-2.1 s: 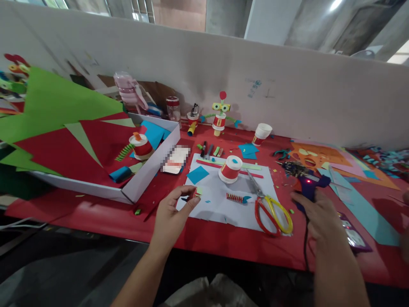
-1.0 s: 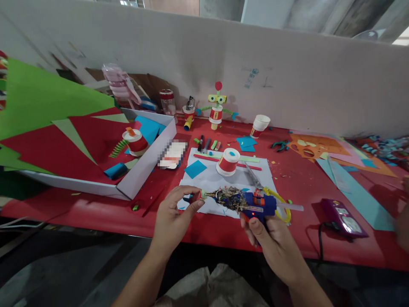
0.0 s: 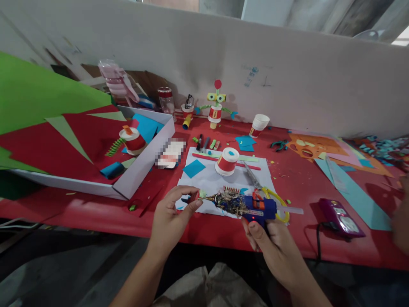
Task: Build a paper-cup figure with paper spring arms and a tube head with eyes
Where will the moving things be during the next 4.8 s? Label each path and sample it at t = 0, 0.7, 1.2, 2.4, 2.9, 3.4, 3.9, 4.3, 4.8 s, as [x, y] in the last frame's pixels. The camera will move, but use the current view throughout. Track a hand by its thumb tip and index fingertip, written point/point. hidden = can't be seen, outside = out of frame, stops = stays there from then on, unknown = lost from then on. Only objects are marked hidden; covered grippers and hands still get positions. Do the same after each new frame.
blue hot glue gun: [251, 206] [289, 172] [290, 178] stops
red and green paper spring arm: [196, 196] [207, 150] [211, 155] [216, 154] [216, 154] [213, 153] stops
left hand: [199, 198]/[199, 193] [209, 153]/[212, 151] [211, 156]/[215, 154] [217, 153]/[222, 153] [216, 153]/[222, 153] [216, 155]/[217, 143] [184, 132]/[188, 129] [209, 161]/[207, 138] [208, 155]/[207, 149]
right hand: [247, 218]/[248, 238] [287, 174]/[290, 180] [223, 165]/[230, 148] [223, 162]/[229, 149] stops

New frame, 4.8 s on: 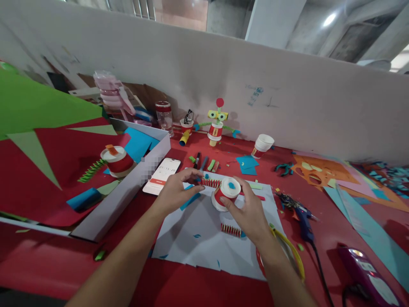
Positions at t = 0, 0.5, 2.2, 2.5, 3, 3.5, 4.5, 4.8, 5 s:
blue hot glue gun: [300, 212] [300, 212] [300, 212] [300, 212] [300, 212] [298, 210] [255, 257] stops
red and green paper spring arm: [231, 230] [231, 230] [231, 230] [231, 230] [226, 248] [205, 235] [198, 238] stops
left hand: [204, 186]/[203, 178] [203, 184]/[201, 180] [181, 166]/[175, 159] [190, 237]/[178, 221] [230, 253]/[228, 240] [211, 241]/[213, 220] [204, 243]/[203, 235] stops
right hand: [223, 196]/[232, 178] [223, 196]/[232, 178] [262, 230]/[260, 218] [237, 236]/[233, 223] [242, 257]/[239, 241] [298, 220]/[302, 224] [257, 285]/[249, 291] [257, 283]/[251, 293] [257, 284]/[251, 294]

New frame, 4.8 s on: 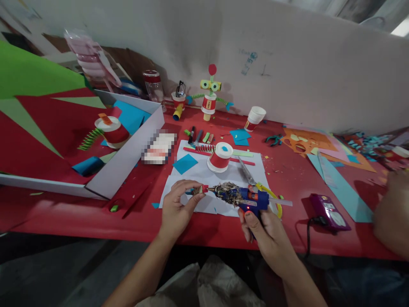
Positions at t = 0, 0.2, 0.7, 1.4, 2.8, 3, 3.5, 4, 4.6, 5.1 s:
blue hot glue gun: [245, 198] [245, 197] [273, 179] [293, 172] stops
red and green paper spring arm: [199, 189] [198, 189] [197, 189] [228, 180] [248, 154] [245, 154] [244, 153] [243, 152] [243, 153] [240, 155]
left hand: [202, 192]/[202, 187] [202, 192]/[201, 186] [199, 192]/[198, 186] [225, 181]/[217, 175] [228, 166]/[217, 153] [227, 166]/[216, 152] [227, 167]/[217, 155] stops
right hand: [245, 211]/[241, 220] [245, 211]/[241, 220] [270, 186]/[269, 198] [238, 187]/[238, 174] [240, 155]/[239, 151] [237, 156]/[236, 151] [236, 154]/[233, 150] [235, 153]/[232, 150] [236, 157]/[238, 142] [264, 151]/[264, 141]

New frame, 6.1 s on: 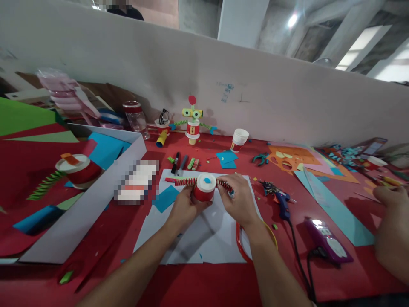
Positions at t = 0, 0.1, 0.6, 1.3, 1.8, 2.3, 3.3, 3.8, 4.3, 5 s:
red and green paper spring arm: [186, 182] [186, 181] [184, 180] [169, 170] [169, 168] [153, 164] [155, 163] [179, 179] [174, 183] [169, 193]
red and green paper spring arm: [224, 184] [224, 185] [223, 183] [210, 168] [207, 163] [189, 152] [198, 157] [218, 183] [218, 188] [218, 196]
red and white paper cup body: [204, 188] [205, 188] [203, 186] [191, 175] [189, 173] [176, 168] [181, 169] [197, 185] [196, 192] [194, 199]
left hand: [212, 200]/[205, 189] [212, 200]/[205, 189] [210, 198]/[202, 185] [200, 186]/[190, 170] [199, 183]/[192, 171] [187, 174]/[181, 165] [192, 181]/[184, 167] [207, 198]/[197, 184] [205, 208]/[197, 192] [201, 212]/[195, 196]
right hand: [219, 185]/[215, 181] [219, 185]/[215, 182] [236, 177]/[232, 171] [229, 179]/[223, 184] [208, 195]/[208, 181] [257, 173]/[254, 177] [242, 173]/[240, 178] [264, 170]/[263, 175] [266, 170]/[265, 176] [250, 170]/[242, 173]

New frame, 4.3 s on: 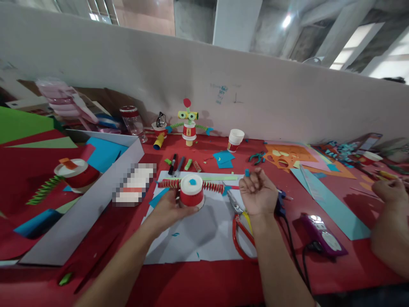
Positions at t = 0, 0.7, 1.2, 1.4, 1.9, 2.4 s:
red and green paper spring arm: [170, 183] [166, 193] [173, 188] [175, 188] [175, 187] [175, 181]
right hand: [259, 167]/[258, 173] [243, 167]/[236, 171] [232, 178]/[230, 177] [237, 175]/[235, 173] [244, 174]/[244, 172] [241, 175]/[241, 173]

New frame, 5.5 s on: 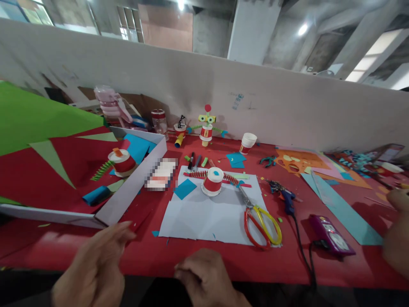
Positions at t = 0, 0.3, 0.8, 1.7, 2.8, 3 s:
short green paper spring: [188, 158] [188, 158] [188, 158] [187, 156] [207, 202] [209, 208]
left hand: [118, 246]/[121, 217] [181, 238]/[184, 214] [162, 237]/[170, 219] [191, 153]/[188, 150] [209, 205]/[205, 199] [210, 209]/[209, 199]
right hand: [175, 278]/[172, 279] [234, 244]/[234, 262] [231, 247]/[226, 248] [220, 256]/[221, 238] [231, 224]/[225, 222] [226, 222]/[225, 209]

